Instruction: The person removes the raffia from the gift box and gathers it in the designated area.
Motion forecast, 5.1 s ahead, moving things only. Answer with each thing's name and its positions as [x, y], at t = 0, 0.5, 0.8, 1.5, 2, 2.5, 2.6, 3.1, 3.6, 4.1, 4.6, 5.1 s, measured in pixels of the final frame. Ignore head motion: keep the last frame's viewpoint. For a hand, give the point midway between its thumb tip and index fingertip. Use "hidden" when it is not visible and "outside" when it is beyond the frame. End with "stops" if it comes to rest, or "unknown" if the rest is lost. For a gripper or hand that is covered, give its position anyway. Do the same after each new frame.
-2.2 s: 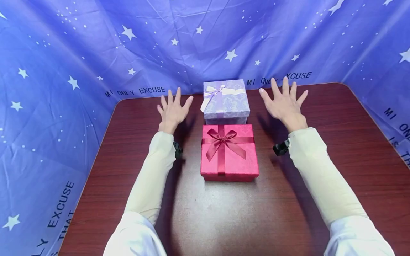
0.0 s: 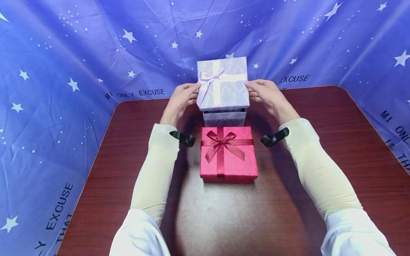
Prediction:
purple gift box lid with ribbon: [223, 84] [212, 72] [200, 81] [172, 94] [165, 107] [166, 114] [166, 115] stops
bunch of light blue raffia: hidden [224, 104] [224, 104] [224, 104] [224, 104] [224, 104] [224, 104] [224, 104] [224, 104] [224, 104] [224, 104] [214, 101]
left hand: [203, 84] [190, 75] [176, 73] [154, 92] [148, 106] [149, 114] [149, 115] [151, 116] [143, 101] [183, 92] [206, 107] [207, 108]
right hand: [248, 83] [242, 73] [229, 71] [197, 88] [187, 103] [185, 113] [184, 114] [181, 115] [181, 92] [207, 81] [219, 92] [218, 102]

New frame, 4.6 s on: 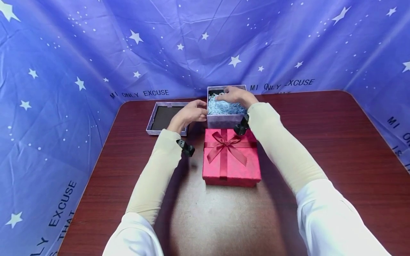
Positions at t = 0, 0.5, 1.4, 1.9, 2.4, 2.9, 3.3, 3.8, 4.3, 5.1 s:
bunch of light blue raffia: [225, 107] [219, 104] [223, 107] [223, 105] [225, 102] [229, 96] [235, 90] [256, 85] [281, 94] [292, 114]
right hand: [223, 94] [222, 104] [228, 104] [227, 101] [230, 94] [239, 84] [248, 76] [273, 72] [297, 81] [306, 104]

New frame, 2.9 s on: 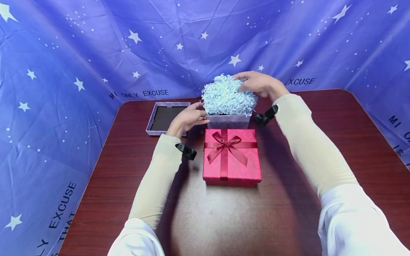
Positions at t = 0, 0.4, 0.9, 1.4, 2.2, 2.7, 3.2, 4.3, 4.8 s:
bunch of light blue raffia: [229, 96] [235, 90] [257, 85] [282, 94] [293, 114] [297, 116] stops
left hand: [207, 109] [210, 110] [210, 110] [210, 110] [210, 110] [210, 110] [210, 126] [213, 141] [211, 133]
right hand: [239, 83] [248, 75] [273, 71] [298, 80] [307, 103] [314, 92] [277, 114] [257, 139] [261, 131]

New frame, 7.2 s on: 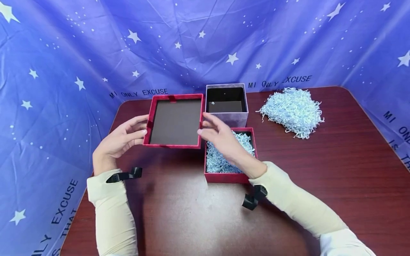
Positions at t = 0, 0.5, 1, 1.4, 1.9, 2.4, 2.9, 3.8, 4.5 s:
red gift box lid with bow: [175, 122] [160, 138] [155, 153] [157, 157] stops
left hand: [150, 125] [135, 143] [135, 154] [138, 158] [138, 159] [140, 132] [183, 127] [210, 137] [208, 137]
right hand: [203, 121] [183, 140] [178, 155] [180, 160] [178, 160] [173, 155] [206, 136] [221, 152] [233, 135]

